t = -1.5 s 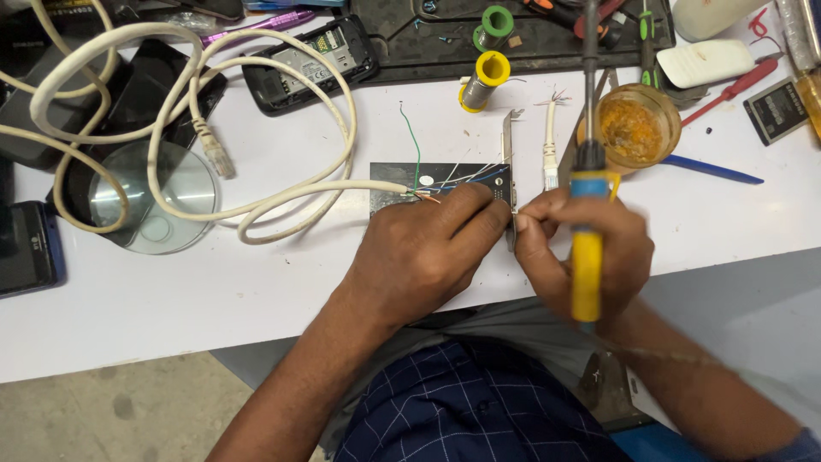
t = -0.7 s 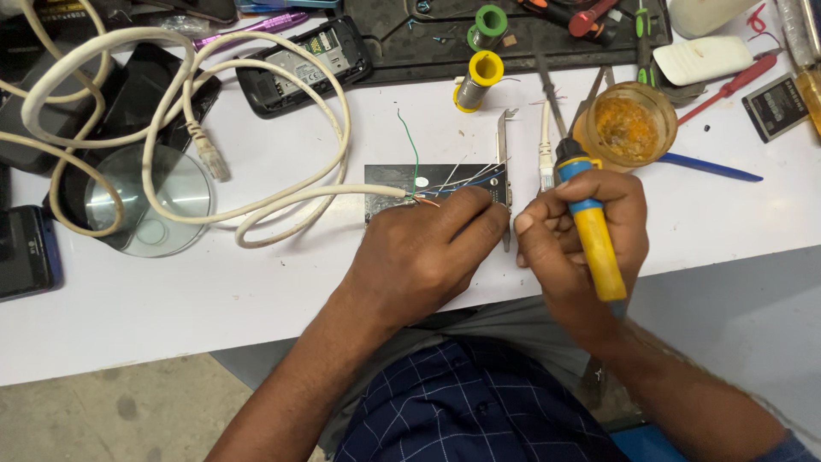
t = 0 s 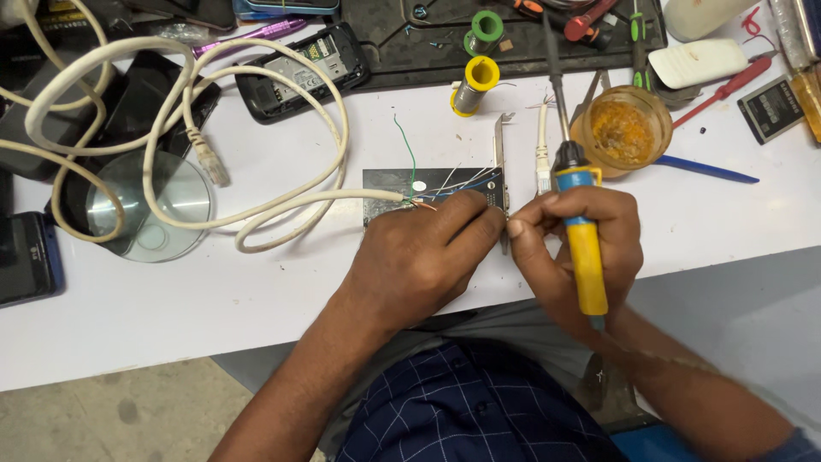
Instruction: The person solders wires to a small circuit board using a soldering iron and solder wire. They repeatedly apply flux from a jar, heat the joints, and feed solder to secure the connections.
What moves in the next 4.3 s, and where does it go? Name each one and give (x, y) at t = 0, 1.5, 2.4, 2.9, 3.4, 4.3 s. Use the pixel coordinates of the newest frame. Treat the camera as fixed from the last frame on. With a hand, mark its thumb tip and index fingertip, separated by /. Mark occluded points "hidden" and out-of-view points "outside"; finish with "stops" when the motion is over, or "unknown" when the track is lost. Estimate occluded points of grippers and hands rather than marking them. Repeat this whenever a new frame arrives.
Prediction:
blue and yellow soldering iron: (573, 182) (648, 167) stops
long white cable with stripped wires: (263, 212) (272, 185) stops
left hand: (481, 235)/(493, 215) (461, 199)/(461, 184) stops
right hand: (520, 227)/(557, 207) (706, 165)/(637, 157) (711, 167)/(639, 159) (713, 168)/(639, 163) (712, 167)/(637, 164) (710, 162)/(632, 158)

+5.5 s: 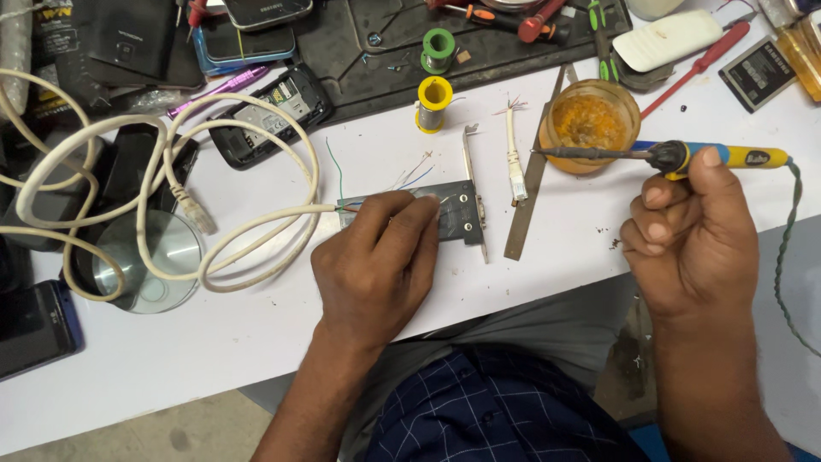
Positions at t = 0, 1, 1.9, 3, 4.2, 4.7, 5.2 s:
blue and yellow soldering iron: (680, 157) (744, 123) (722, 133) (669, 79) (597, 149) (576, 158) (554, 168)
jar of orange flux: (590, 124) (590, 124) (590, 124) (592, 121) (527, 192) (517, 192) (507, 199)
long white cable with stripped wires: (249, 225) (251, 223) (251, 226) (251, 224) (268, 236) (276, 235) (290, 238)
left hand: (434, 214)/(429, 201) (431, 217)/(429, 201) (429, 217)/(427, 202) (433, 218)/(432, 202) (457, 241)/(458, 223) (475, 233)/(459, 229) (470, 231)/(470, 223)
right hand: (716, 157)/(679, 184) (781, 149)/(750, 117) (757, 142)/(729, 126) (565, 177)/(643, 96) (508, 241)/(566, 175) (500, 245)/(542, 187) (496, 249)/(524, 203)

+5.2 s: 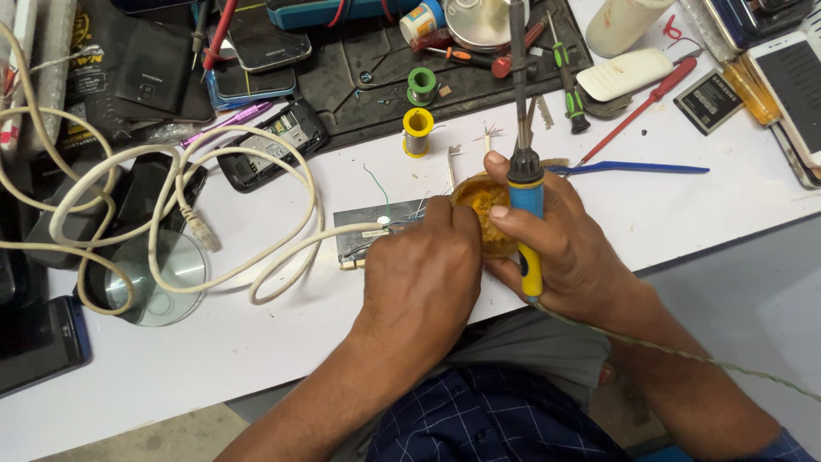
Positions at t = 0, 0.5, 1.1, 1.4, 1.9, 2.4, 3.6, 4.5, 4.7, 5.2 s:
blue and yellow soldering iron: (526, 186) (526, 186) (613, 127) (632, 79) (632, 61) (637, 55) (640, 206) (621, 231) (617, 232) (609, 236)
jar of orange flux: (488, 216) (489, 216) (546, 174) (566, 131) (563, 119) (564, 111) (561, 126) stops
long white cable with stripped wires: (289, 254) (296, 256) (260, 245) (239, 233) (239, 232) (240, 232) (247, 234) (268, 241) stops
blue plastic tool: (641, 167) (641, 167) (641, 167) (684, 181) (581, 160) (609, 185) stops
left hand: (455, 246)/(455, 239) (464, 246)/(460, 239) (430, 236)/(429, 231) (399, 230)/(397, 230) (401, 230)/(398, 228) (403, 229)/(398, 226) (415, 226)/(412, 222) (431, 233)/(430, 220) (421, 233)/(426, 229) (417, 240)/(424, 243)
right hand: (481, 263)/(498, 216) (481, 263)/(500, 220) (522, 215)/(580, 144) (544, 177)/(606, 91) (544, 162)/(610, 77) (550, 156)/(613, 68) (687, 220)/(642, 212) (656, 249)/(634, 216) (652, 249)/(635, 215) (640, 251)/(627, 223)

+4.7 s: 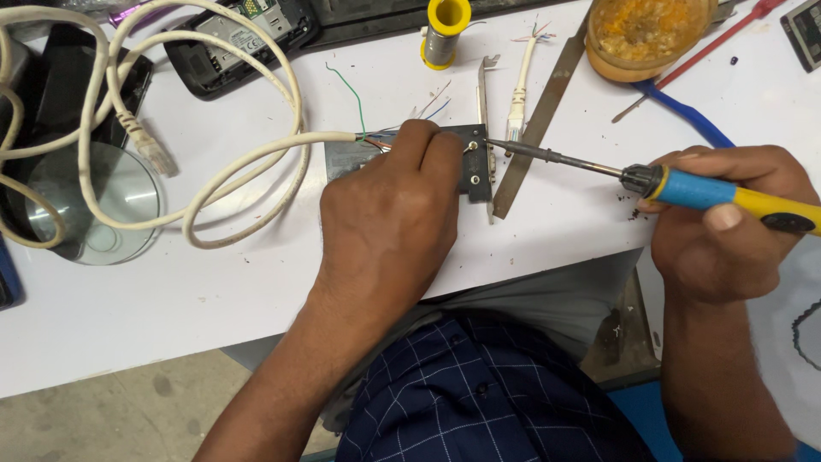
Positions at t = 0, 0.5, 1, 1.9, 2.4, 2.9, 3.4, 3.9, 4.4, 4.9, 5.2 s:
blue and yellow soldering iron: (673, 185) (663, 189) (655, 190) (645, 203) (644, 202) (642, 202) (643, 206) (645, 211) (663, 194) (724, 147) (680, 163)
left hand: (434, 168)/(441, 164) (428, 177)/(437, 181) (428, 174)/(437, 176) (439, 168)/(444, 157) (448, 166)/(451, 148) (442, 169)/(448, 152) stops
right hand: (716, 210)/(701, 165) (703, 211)/(690, 174) (692, 212)/(676, 171) (669, 224)/(668, 185) (669, 219)/(667, 183) (666, 221)/(664, 182) (657, 230)/(657, 190) (659, 230)/(657, 193) (697, 215)/(692, 172) (745, 167)/(728, 142) (687, 174)/(675, 146)

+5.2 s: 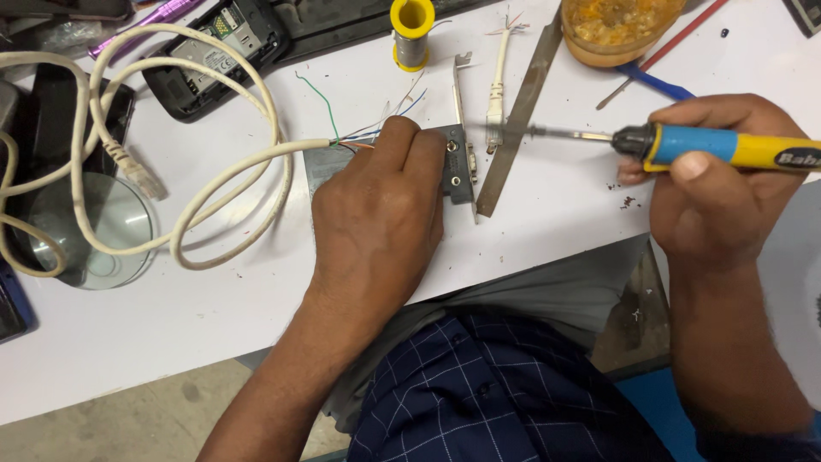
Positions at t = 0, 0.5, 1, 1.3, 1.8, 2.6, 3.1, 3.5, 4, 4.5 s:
blue and yellow soldering iron: (670, 145) (644, 156) (643, 155) (643, 159) (641, 170) (632, 188) (642, 184) (637, 177) stops
right hand: (677, 156)/(665, 127) (646, 169)/(643, 135) (644, 169)/(641, 131) (647, 172)/(645, 132) (640, 183)/(644, 144) (626, 194)/(630, 162) (630, 186)/(640, 158) (629, 188)/(640, 154) stops

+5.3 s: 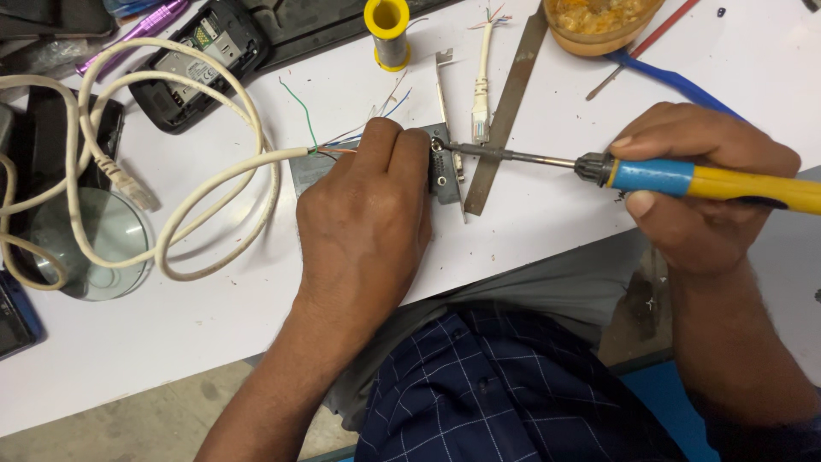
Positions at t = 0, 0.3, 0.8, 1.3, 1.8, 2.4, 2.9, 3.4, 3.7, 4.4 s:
blue and yellow soldering iron: (630, 175) (639, 171) (679, 147) (682, 143) (679, 135) (640, 168) (668, 152) (675, 128) (668, 132) (632, 161)
long white cable with stripped wires: (205, 185) (204, 188) (207, 200) (198, 196) (151, 192) (151, 192) (151, 192) (151, 192) (155, 192) (158, 203)
left hand: (406, 181)/(412, 164) (406, 181)/(410, 167) (406, 188)/(411, 164) (414, 171)/(412, 152) (358, 173)/(325, 141) (350, 221)/(327, 221) (308, 235)/(285, 258) (326, 207)/(296, 171) (335, 188)/(325, 190) (372, 178)/(320, 174)
right hand: (626, 184)/(632, 149) (637, 184)/(647, 146) (686, 172)/(707, 147) (689, 170)/(692, 145) (691, 156)/(692, 116) (627, 180)/(638, 149) (681, 178)/(660, 155) (690, 141)/(670, 127) (678, 149)/(663, 122) (624, 179)/(630, 140)

